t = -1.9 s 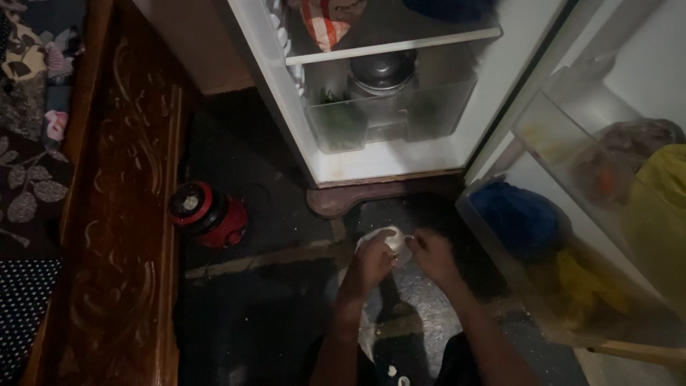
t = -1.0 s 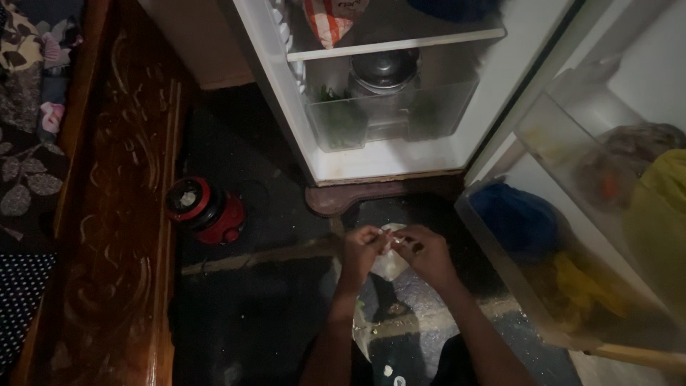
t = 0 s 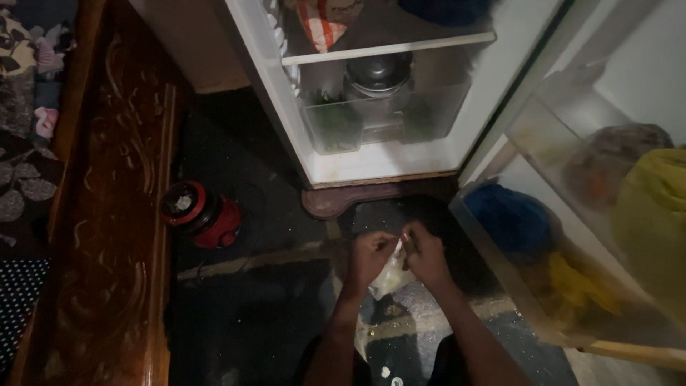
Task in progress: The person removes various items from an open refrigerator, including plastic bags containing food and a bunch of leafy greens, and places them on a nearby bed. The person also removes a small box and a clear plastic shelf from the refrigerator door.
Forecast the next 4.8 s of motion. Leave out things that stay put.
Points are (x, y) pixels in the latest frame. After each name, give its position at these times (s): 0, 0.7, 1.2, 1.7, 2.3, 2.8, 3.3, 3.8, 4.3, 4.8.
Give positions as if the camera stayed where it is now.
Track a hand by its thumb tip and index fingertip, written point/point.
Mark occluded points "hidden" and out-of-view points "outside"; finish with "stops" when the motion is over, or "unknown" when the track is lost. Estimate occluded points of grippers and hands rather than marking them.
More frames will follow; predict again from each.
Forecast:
small white translucent plastic bag: (390, 274) (391, 266) (392, 261) (396, 262) (393, 245) (391, 242) (398, 240) (398, 249) (401, 258) (392, 242)
left hand: (398, 239)/(400, 238) (389, 236)/(386, 234) (390, 237)/(390, 235) (389, 237)/(389, 245) (388, 239)/(391, 239) (372, 234)/(370, 238) (369, 239)/(374, 239) (395, 260)/(388, 261) (394, 262)/(386, 266) (390, 239)/(378, 234)
right hand: (402, 235)/(402, 235) (396, 248)/(404, 238) (398, 243)/(405, 236) (399, 241)/(408, 230) (404, 245)/(402, 240) (406, 240)/(410, 236) (413, 235)/(413, 233) (409, 246)/(412, 242) (417, 247)/(421, 245) (411, 238)/(409, 231)

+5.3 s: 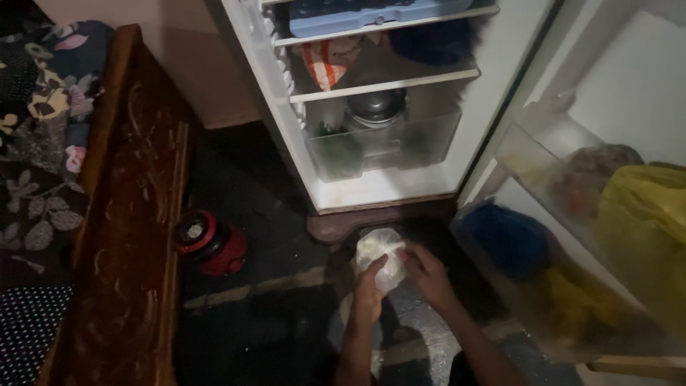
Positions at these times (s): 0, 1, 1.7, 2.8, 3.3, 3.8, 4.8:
small white translucent plastic bag: (381, 258) (297, 293) outside hidden hidden hidden hidden
left hand: (387, 252)/(388, 245) (299, 296)/(285, 296) outside (115, 300)/(165, 248) (513, 234)/(502, 198) outside outside
right hand: (404, 259)/(403, 251) (323, 283)/(322, 278) outside (170, 272)/(165, 254) (452, 204)/(442, 190) outside/(684, 255) outside

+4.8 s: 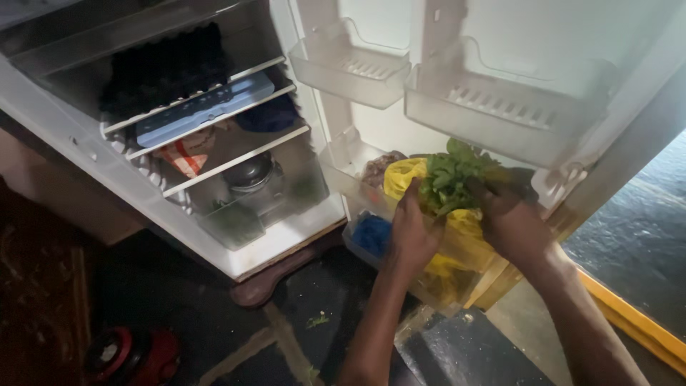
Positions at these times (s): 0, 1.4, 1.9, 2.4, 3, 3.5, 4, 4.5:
bunch of leafy greens: (459, 180) (454, 172) (456, 168) (444, 169) (433, 168) (408, 145) (333, 169) (253, 205)
left hand: (445, 215)/(413, 176) (444, 213)/(412, 169) (410, 186)/(402, 169) (457, 214)/(429, 160) (429, 216)/(419, 183) (390, 169)/(382, 152) (333, 187)/(349, 174) (265, 222)/(278, 205)
right hand: (490, 208)/(468, 180) (485, 195)/(492, 166) (484, 181)/(489, 160) (470, 185)/(472, 161) (456, 192)/(456, 156) (430, 168)/(442, 133) (362, 201)/(352, 169) (286, 232)/(272, 205)

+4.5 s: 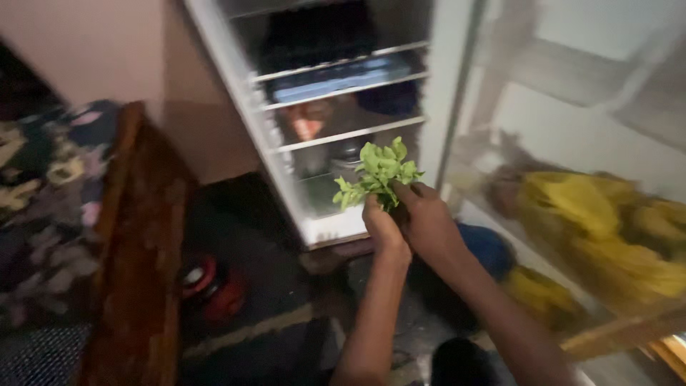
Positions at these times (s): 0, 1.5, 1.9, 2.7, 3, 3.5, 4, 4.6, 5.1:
bunch of leafy greens: (378, 175) outside outside outside outside outside hidden hidden hidden
large yellow plastic bag with greens: (600, 231) (600, 231) (600, 231) (600, 231) (600, 231) (600, 231) (600, 231) (612, 229) (582, 232)
left hand: (371, 194)/(388, 180) outside outside outside outside (187, 249)/(153, 231) (528, 186)/(522, 151) (562, 223)/(559, 185) (543, 206)/(532, 191)
right hand: (399, 211)/(394, 180) outside outside outside outside (230, 257)/(175, 231) (540, 194)/(541, 153) (604, 218)/(634, 173) (607, 225)/(624, 195)

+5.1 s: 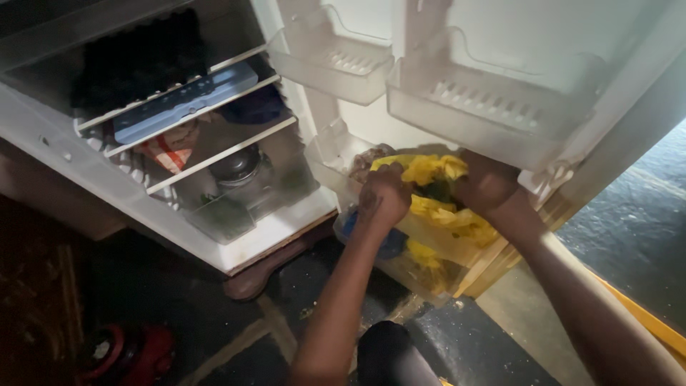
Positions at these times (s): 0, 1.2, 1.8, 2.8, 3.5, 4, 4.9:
large yellow plastic bag with greens: (434, 202) (433, 184) (405, 182) (248, 267) (250, 293) (277, 279) (308, 296)
left hand: (412, 184)/(400, 174) (425, 186)/(411, 187) (357, 131)/(363, 143) (209, 203)/(198, 203) (208, 307)/(223, 284) (266, 326)/(251, 285) (296, 334)/(287, 318)
right hand: (457, 186)/(461, 159) (442, 170)/(446, 143) (416, 171)/(407, 129) (311, 188)/(298, 177) (300, 190)/(290, 179) (306, 205)/(291, 195) (319, 215)/(309, 208)

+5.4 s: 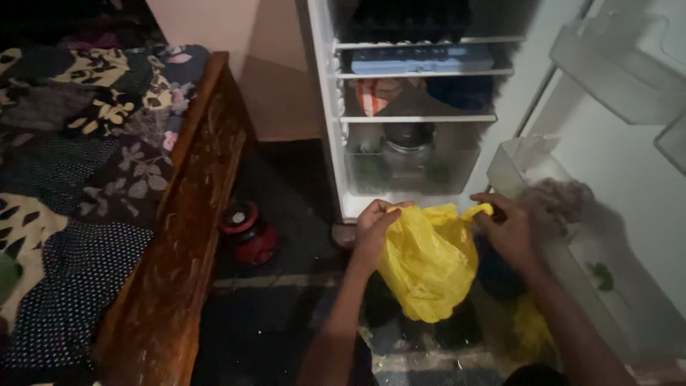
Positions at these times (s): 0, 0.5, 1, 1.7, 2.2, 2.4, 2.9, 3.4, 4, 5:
large yellow plastic bag with greens: (428, 259) (431, 274) (430, 281) (426, 284) (435, 270) (429, 262) (442, 268) (449, 269) (438, 256) (442, 253)
left hand: (397, 211)/(393, 212) (405, 198)/(400, 200) (406, 202)/(409, 206) (442, 239)/(448, 214) (431, 213)/(435, 221) (425, 196)/(439, 215) (448, 218)/(449, 226) (454, 213)/(452, 225) (446, 200)/(444, 199) (439, 236)/(436, 228)
right hand: (479, 215)/(474, 199) (447, 232)/(442, 222) (427, 246)/(425, 230) (428, 215)/(430, 209) (449, 200)/(445, 181) (431, 234)/(434, 204) (466, 199)/(463, 195) (459, 214)/(449, 198) (448, 224)/(462, 194) (447, 231)/(446, 212)

